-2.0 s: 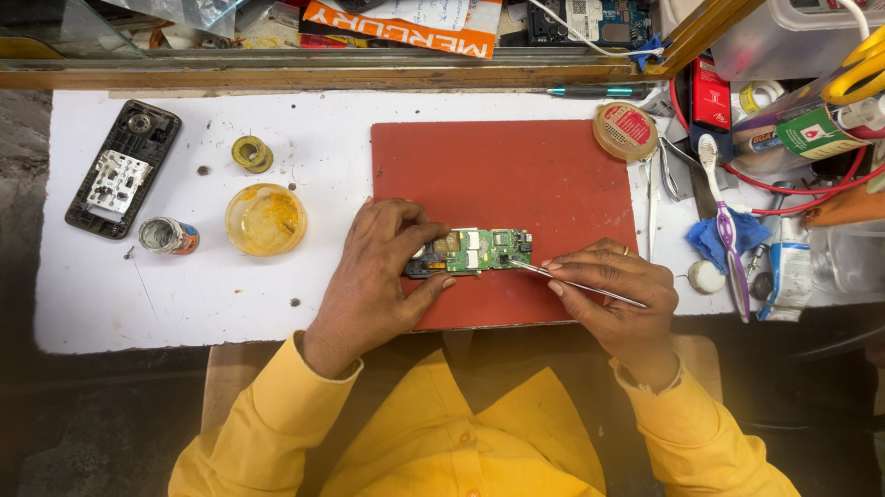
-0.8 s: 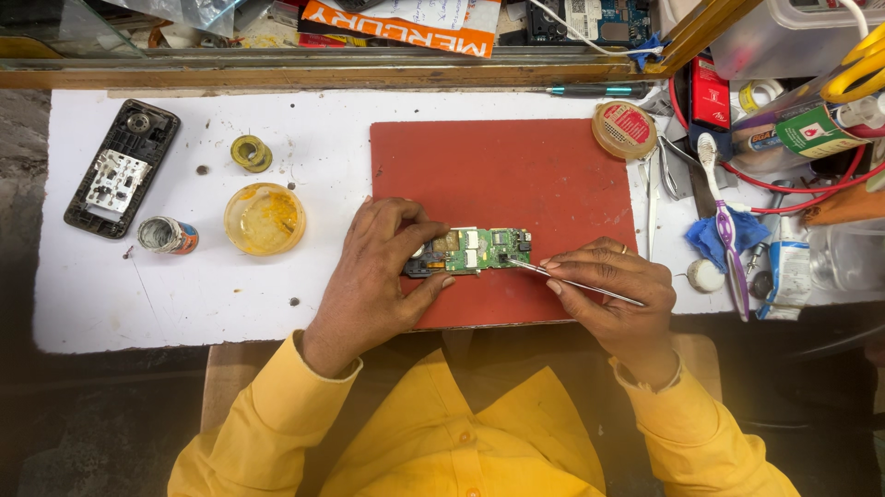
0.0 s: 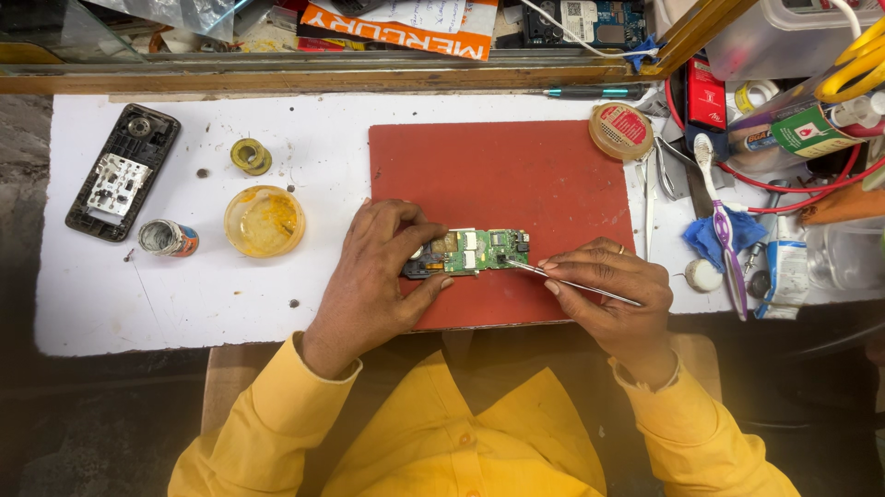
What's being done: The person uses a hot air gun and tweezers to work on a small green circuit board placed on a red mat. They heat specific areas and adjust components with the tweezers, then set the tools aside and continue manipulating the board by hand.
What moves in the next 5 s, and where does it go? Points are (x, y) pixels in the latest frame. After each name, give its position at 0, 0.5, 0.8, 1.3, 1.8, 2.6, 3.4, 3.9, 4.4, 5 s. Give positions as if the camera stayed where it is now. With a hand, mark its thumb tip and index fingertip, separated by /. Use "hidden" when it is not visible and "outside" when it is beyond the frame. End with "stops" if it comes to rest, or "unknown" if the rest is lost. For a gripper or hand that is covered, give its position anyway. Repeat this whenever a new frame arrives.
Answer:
metal tweezers: (574, 283) (575, 283) (600, 280) (614, 282) stops
right hand: (551, 280)/(553, 267) (552, 279)/(554, 265) (571, 276)/(579, 259) (584, 272)/(592, 263) stops

